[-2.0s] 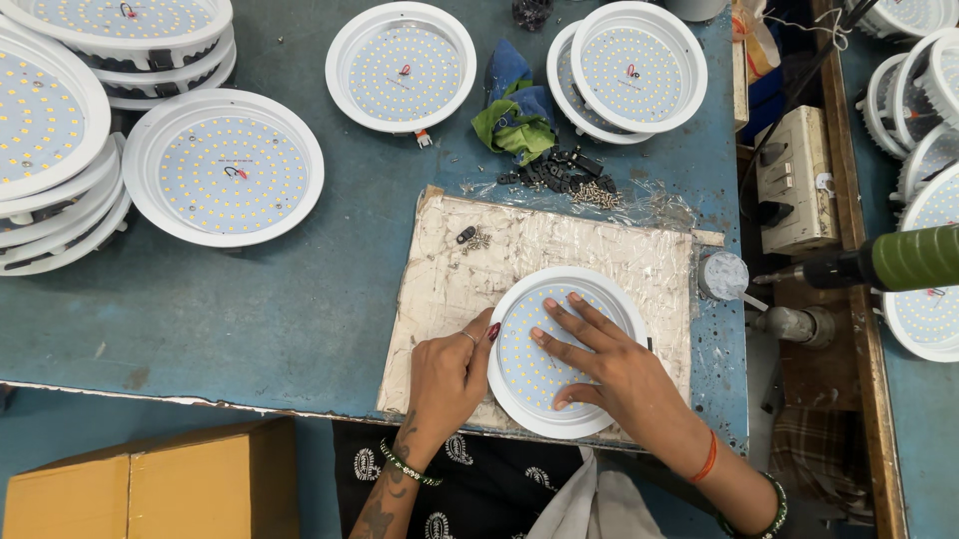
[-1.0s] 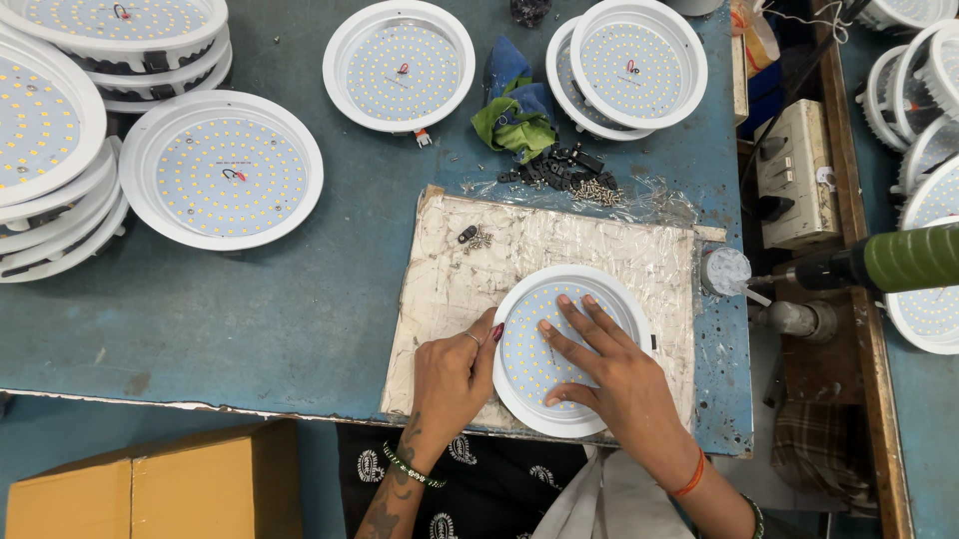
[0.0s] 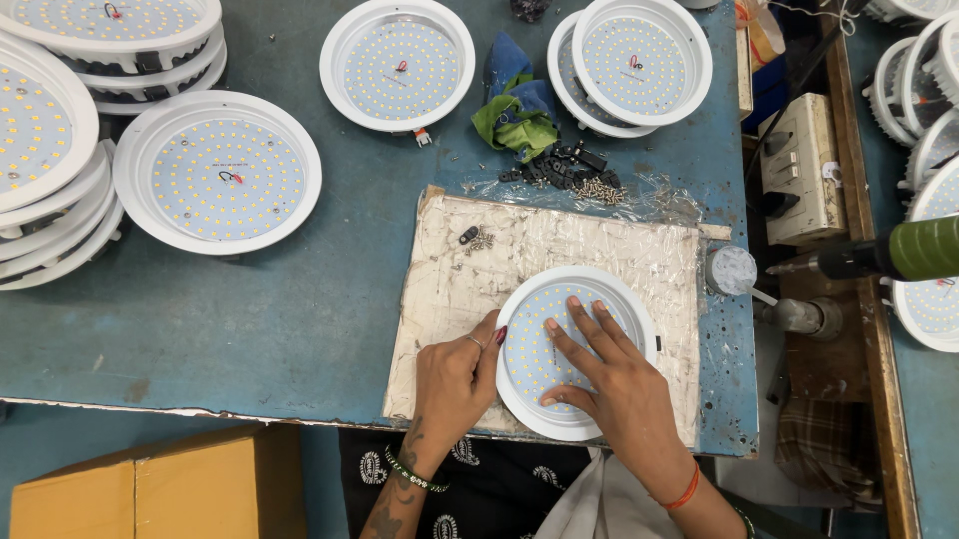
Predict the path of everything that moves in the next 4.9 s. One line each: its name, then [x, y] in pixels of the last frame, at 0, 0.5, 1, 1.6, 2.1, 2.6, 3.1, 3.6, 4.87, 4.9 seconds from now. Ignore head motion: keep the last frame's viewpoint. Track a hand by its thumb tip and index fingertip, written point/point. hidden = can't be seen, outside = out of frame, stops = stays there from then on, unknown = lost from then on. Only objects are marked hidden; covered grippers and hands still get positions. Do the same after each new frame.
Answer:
left hand: [495, 336]/[495, 311] [499, 334]/[502, 309] [495, 335]/[498, 310] [495, 335]/[497, 310] [603, 387]/[589, 310] [593, 397]/[588, 309] [589, 372]/[589, 308] [532, 337]/[510, 302] [519, 335]/[507, 305] [519, 335]/[507, 305]
right hand: [546, 403]/[547, 324] [547, 403]/[551, 327] [552, 403]/[552, 332] [573, 394]/[581, 342] [642, 338]/[654, 306] [645, 333]/[654, 303] [646, 331]/[655, 302] [631, 340]/[642, 314] [556, 404]/[550, 345] [556, 403]/[550, 345]

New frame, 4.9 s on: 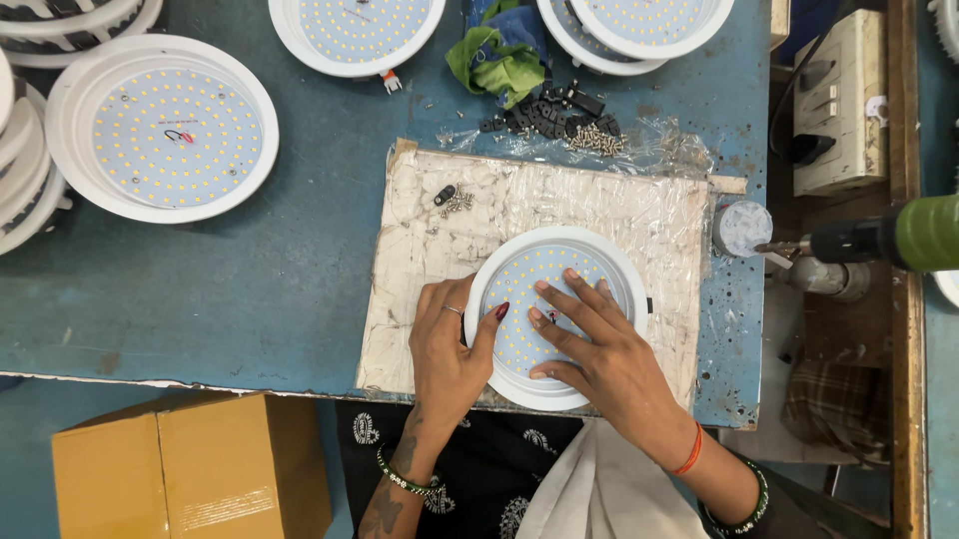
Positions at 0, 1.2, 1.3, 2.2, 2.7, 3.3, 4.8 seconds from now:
green electric screwdriver: [925, 235] [925, 235] [925, 235] outside outside outside [792, 267]
left hand: [497, 307]/[484, 275] [456, 281]/[459, 257] [441, 242]/[445, 221] [453, 182]/[453, 178] [456, 200]/[462, 185] [538, 301]/[546, 301] [522, 300]/[487, 286]
right hand: [537, 377]/[531, 317] [677, 344]/[704, 310] [915, 320]/outside outside outside outside/[937, 328] [829, 368]/[679, 253]

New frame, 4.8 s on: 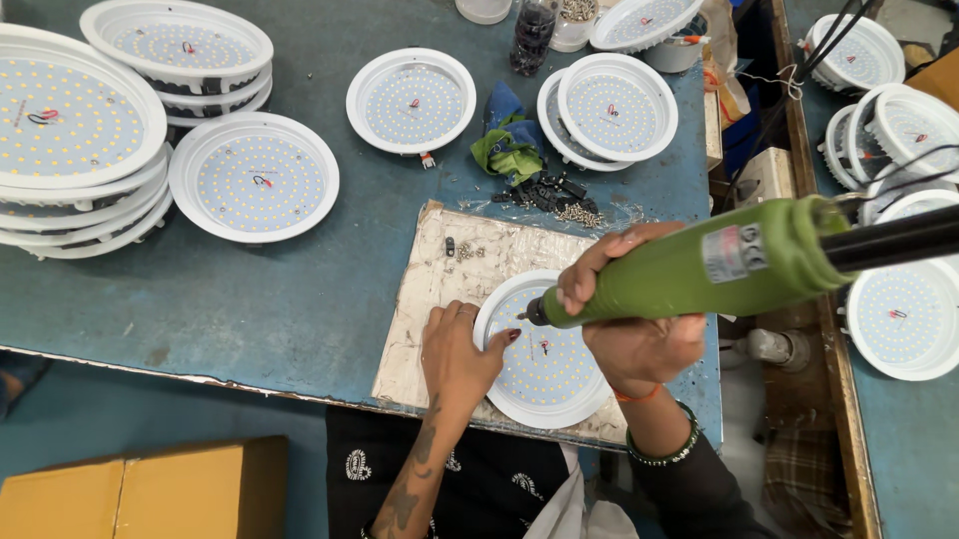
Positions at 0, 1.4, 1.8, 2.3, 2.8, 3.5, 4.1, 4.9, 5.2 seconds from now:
green electric screwdriver: [697, 269] [618, 276] [737, 266] [806, 297] [798, 324] [770, 355] [760, 351] [751, 381] [731, 408]
left hand: [513, 334]/[483, 321] [511, 336]/[482, 316] [512, 332]/[482, 317] [472, 255]/[473, 245] [483, 311]/[483, 300] [479, 347]/[498, 371] [482, 344]/[501, 369] [484, 336]/[464, 340] [502, 336]/[470, 339]
right hand: [711, 313]/[625, 260] [612, 319]/[561, 256] [753, 317]/[656, 254] [850, 358]/[727, 285] [879, 397]/[733, 307] [897, 446]/[693, 340] [875, 444]/[688, 338] [798, 456]/[681, 349] [742, 470]/[653, 366]

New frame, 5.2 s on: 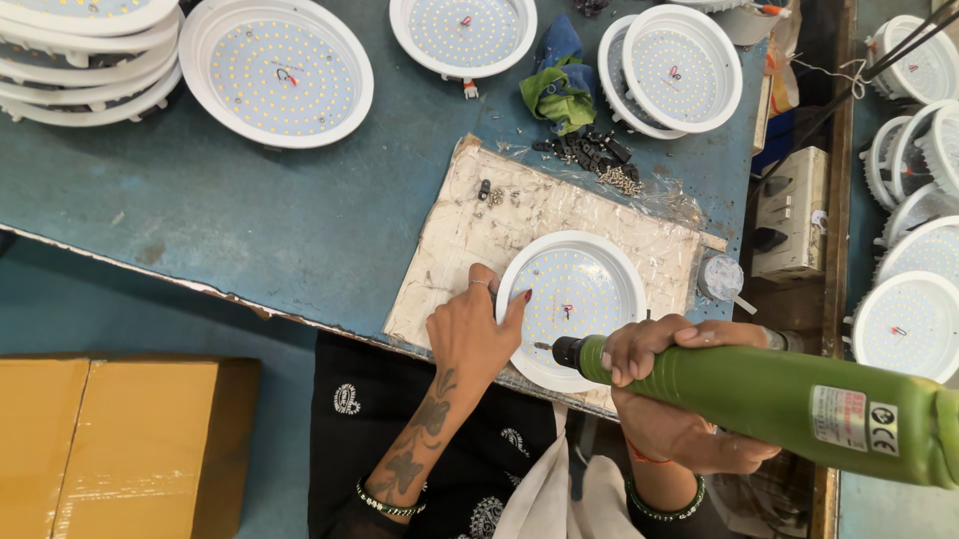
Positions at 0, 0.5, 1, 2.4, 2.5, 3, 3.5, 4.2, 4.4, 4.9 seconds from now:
green electric screwdriver: [772, 395] [735, 400] [702, 391] [864, 379] [872, 382] [887, 381] [886, 393] [889, 400] [889, 400] [898, 402]
left hand: [526, 294]/[492, 292] [522, 291]/[495, 288] [522, 292]/[493, 276] [490, 195]/[489, 188] [491, 192]/[490, 185] [500, 208]/[496, 191] [571, 319]/[565, 302] [575, 321]/[563, 301] stops
right hand: [785, 457]/[697, 344] [749, 455]/[670, 346] [702, 451]/[638, 335] [940, 462]/[815, 327] [950, 464]/[814, 333] outside/[845, 335] outside/[858, 349] outside/[868, 344] outside/[856, 347] outside/[861, 346]

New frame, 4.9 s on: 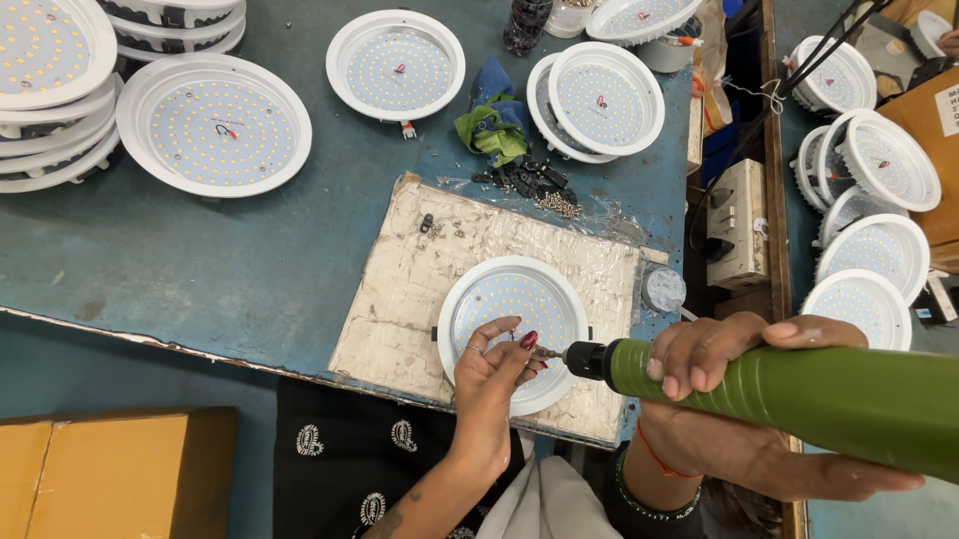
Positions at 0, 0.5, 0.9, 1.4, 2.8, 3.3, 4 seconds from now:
green electric screwdriver: [809, 394] [800, 330] [740, 283] [702, 250] [703, 228] [675, 224] [652, 228]
left hand: [529, 344]/[520, 323] [559, 373]/[524, 311] [569, 392]/[515, 305] [570, 383]/[514, 299] [566, 384]/[517, 300] stops
right hand: [927, 501]/[770, 343] [868, 406]/[762, 295] [748, 333]/[683, 253] [709, 292]/[654, 229] [724, 264]/[639, 222] [697, 256]/[620, 221] [680, 257]/[603, 223]

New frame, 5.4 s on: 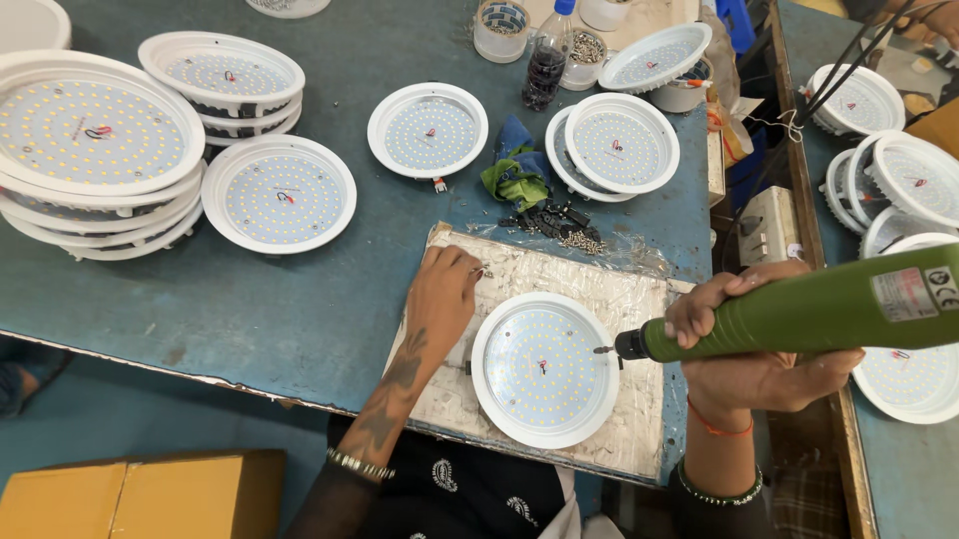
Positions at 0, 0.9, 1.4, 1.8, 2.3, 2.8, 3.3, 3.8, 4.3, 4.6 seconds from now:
green electric screwdriver: [802, 311] [816, 337] [829, 350] [826, 380] [836, 399] stops
left hand: [476, 274]/[477, 267] [470, 267]/[471, 262] [483, 275]/[486, 272] [548, 398]/[545, 373] [536, 398]/[552, 384] [543, 399]/[563, 388] [547, 399]/[561, 381] [558, 408]/[554, 384] [554, 401]/[570, 389] [548, 403]/[568, 392]
right hand: [870, 360]/[740, 303] [906, 393]/[754, 326] [924, 407]/[762, 332] [949, 453]/[762, 355] outside/[785, 385] outside/[778, 376] outside/[777, 378] outside/[773, 363] outside/[775, 364] outside/[788, 370]

